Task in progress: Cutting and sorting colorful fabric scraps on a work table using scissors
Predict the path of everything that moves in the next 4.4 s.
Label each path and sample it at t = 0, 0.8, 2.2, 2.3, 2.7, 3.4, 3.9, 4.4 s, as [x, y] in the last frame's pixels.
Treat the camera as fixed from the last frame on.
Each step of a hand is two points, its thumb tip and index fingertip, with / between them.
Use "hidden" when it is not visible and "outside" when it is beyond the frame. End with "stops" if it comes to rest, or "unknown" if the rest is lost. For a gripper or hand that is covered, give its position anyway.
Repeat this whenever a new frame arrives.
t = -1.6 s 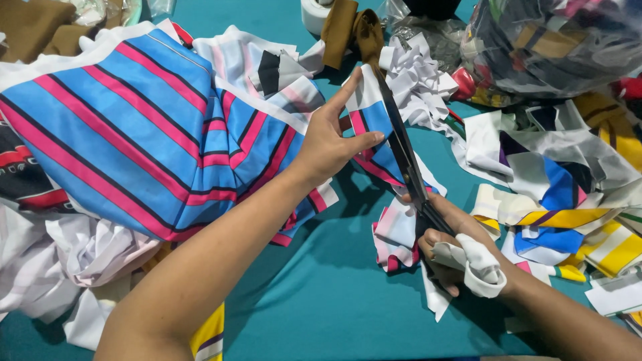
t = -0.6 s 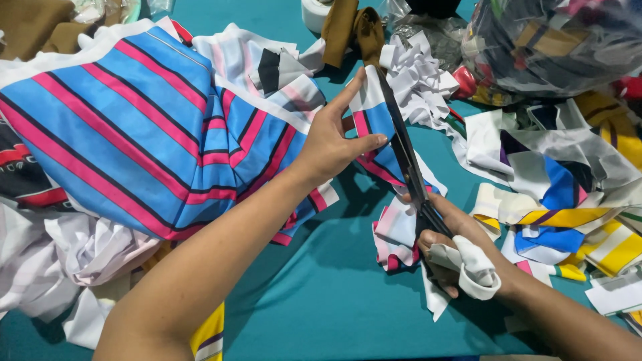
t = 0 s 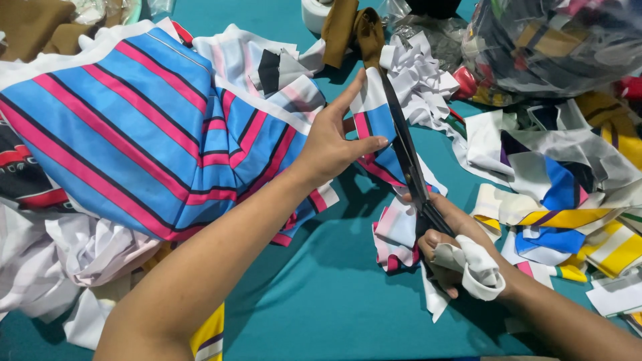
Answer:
large black scissors: [414, 183] [409, 185] [411, 184] [411, 184] [412, 182] [411, 181] [448, 143] [468, 136]
blue and pink fabric strip with white ends: [382, 158] [373, 149] [378, 155] [378, 155] [378, 156] [382, 161] [404, 195] [412, 204]
left hand: [387, 140]/[361, 70] [355, 100]/[356, 86] [371, 108]/[384, 107] [373, 108]/[384, 110] [379, 115]/[397, 112] [388, 130]/[400, 122] [407, 169]/[400, 170] [408, 173]/[375, 168]
right hand: [427, 234]/[406, 195] [414, 239]/[400, 198] [413, 239]/[402, 204] [414, 241]/[401, 203] [416, 242]/[402, 203] [410, 240]/[399, 196] [441, 209]/[453, 131] [499, 198]/[508, 148]

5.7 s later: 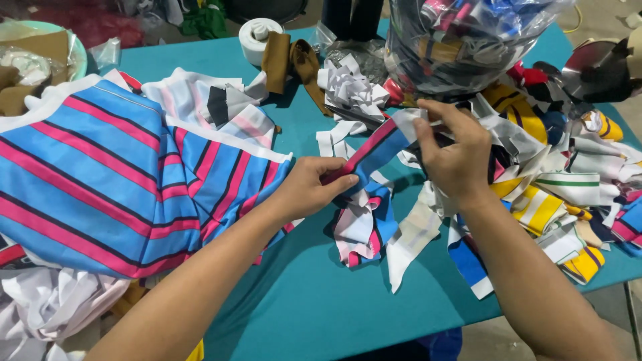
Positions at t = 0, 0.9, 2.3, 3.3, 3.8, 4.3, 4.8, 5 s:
blue and pink fabric strip with white ends: [369, 160] [354, 172] [359, 148] [387, 168] [359, 168] [368, 172] [349, 166] [313, 143]
long thin white fabric trimming: hidden hidden [358, 192] [267, 178] stops
left hand: [353, 178]/[357, 183] [339, 148]/[341, 141] [307, 166]/[310, 179] [380, 204]/[378, 191] [355, 156]/[371, 151] [386, 173]/[366, 189] [335, 142]/[343, 143] [278, 106]/[293, 104]
right hand: [415, 118]/[417, 101] [342, 199]/[336, 123] [422, 117]/[437, 110] [414, 145]/[419, 137] [375, 154]/[380, 122] [355, 192]/[352, 168] [344, 213]/[357, 228] [345, 213]/[344, 228]

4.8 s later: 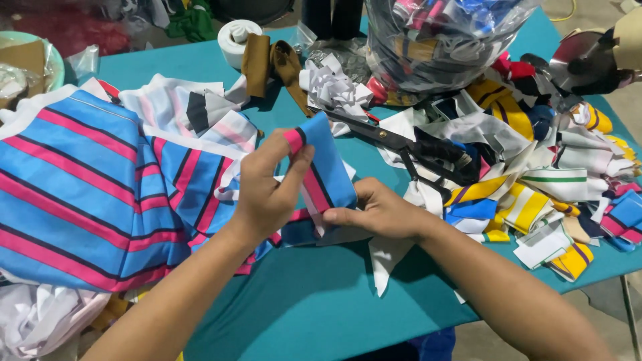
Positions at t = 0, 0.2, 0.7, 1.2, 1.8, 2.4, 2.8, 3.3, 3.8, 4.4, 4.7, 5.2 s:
blue and pink fabric strip with white ends: [323, 172] [285, 150] [272, 144] [303, 153] [325, 154] [338, 154] [382, 141] [345, 199] [300, 176] [315, 172] [316, 176] [330, 197]
long thin white fabric trimming: [229, 191] [229, 191] [229, 191] [229, 191] [229, 191] [243, 195] [244, 199] [219, 199] hidden hidden hidden [213, 198]
left hand: [308, 148]/[317, 148] [249, 114]/[264, 110] [209, 108]/[218, 111] [239, 114]/[237, 126] [290, 184]/[287, 145] [324, 217]/[315, 213] [311, 210]/[333, 213] [332, 206]/[320, 156] [238, 168]/[245, 168] [263, 183]/[264, 154] [241, 179]/[254, 148] [330, 215]/[335, 170]
right hand: [319, 220]/[333, 235] [321, 221]/[321, 235] [356, 221]/[342, 221] [356, 162]/[348, 172] [360, 171]/[355, 191] [377, 135]/[366, 120] [384, 140]/[377, 100] [353, 206]/[321, 170] [362, 198]/[342, 178] [389, 183]/[379, 174] [394, 176]/[382, 166] [342, 224]/[342, 227]

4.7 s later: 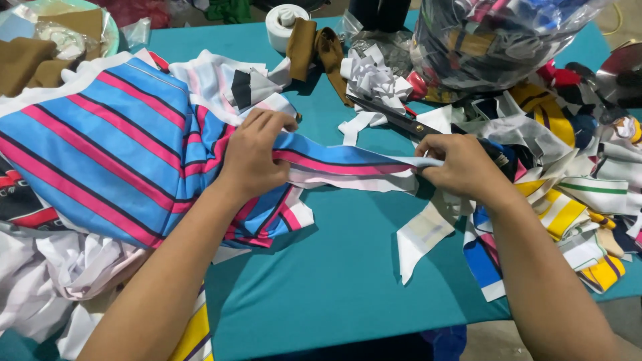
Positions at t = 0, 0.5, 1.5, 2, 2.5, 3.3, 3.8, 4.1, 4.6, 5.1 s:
blue and pink fabric strip with white ends: [351, 162] [368, 181] [347, 178] [352, 178] [344, 169] [345, 184] [346, 191] [347, 189] [383, 172] [356, 174]
left hand: [278, 158]/[295, 129] [366, 199]/[377, 155] [349, 182]/[355, 147] [349, 179]/[354, 175] [346, 177]/[358, 176] [363, 185]/[368, 178] [356, 178]/[353, 174] [359, 185]/[350, 174] [351, 184]/[335, 195] [257, 204]/[262, 214]
right hand: [428, 170]/[416, 159] [376, 210]/[375, 212] [376, 185]/[364, 182] [399, 169]/[405, 157] [402, 146]/[402, 141] [367, 171]/[361, 162] [360, 193]/[353, 179] [350, 198]/[350, 185] [476, 139]/[470, 131] [477, 139]/[471, 136]

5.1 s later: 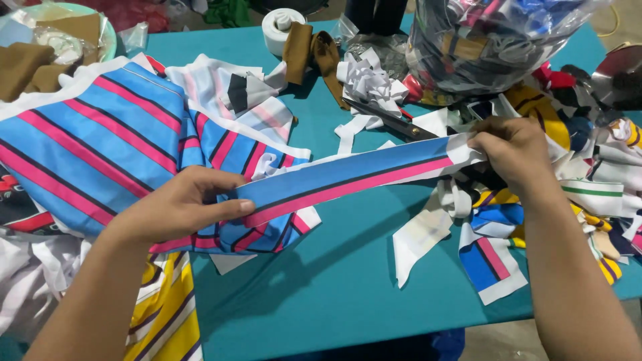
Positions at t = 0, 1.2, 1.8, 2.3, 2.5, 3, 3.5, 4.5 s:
blue and pink fabric strip with white ends: [351, 176] [372, 179] [400, 173] [411, 173] [379, 180] [375, 179] [347, 188] [357, 185]
left hand: [251, 207]/[256, 218] [258, 216]/[260, 198] [356, 225]/[374, 203] [348, 215]/[354, 191] [293, 217]/[297, 192] [285, 214]/[279, 177] [288, 213]/[290, 192] [280, 192]/[289, 187]
right hand: [472, 141]/[466, 138] [505, 137]/[509, 119] [529, 130]/[521, 105] [554, 121]/[549, 96] [513, 120]/[488, 100] [304, 182]/[288, 172] [382, 168]/[378, 125] [400, 167]/[403, 172]

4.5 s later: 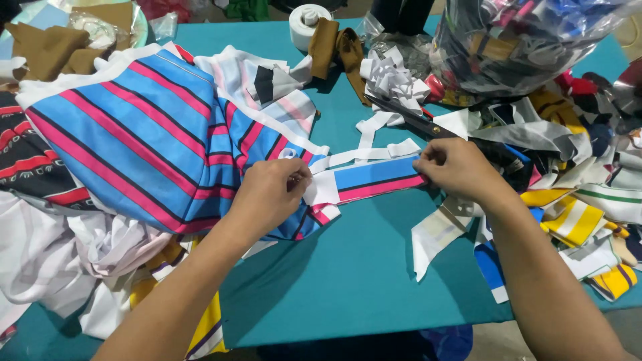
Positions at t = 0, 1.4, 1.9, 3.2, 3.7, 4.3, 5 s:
blue and pink fabric strip with white ends: [376, 178] [399, 175] [396, 178] [399, 175] [400, 174] [401, 174] [417, 170]
left hand: [300, 182]/[309, 178] [341, 205]/[333, 214] [359, 217]/[355, 184] [347, 207]/[352, 202] [360, 210]/[364, 209] [384, 199]/[388, 191] [403, 186]/[406, 179]
right hand: [418, 163]/[421, 168] [438, 150]/[434, 144] [433, 155]/[429, 149] [442, 147]/[439, 139] [442, 145]/[439, 139] [425, 149]/[426, 138] [439, 145]/[436, 138]

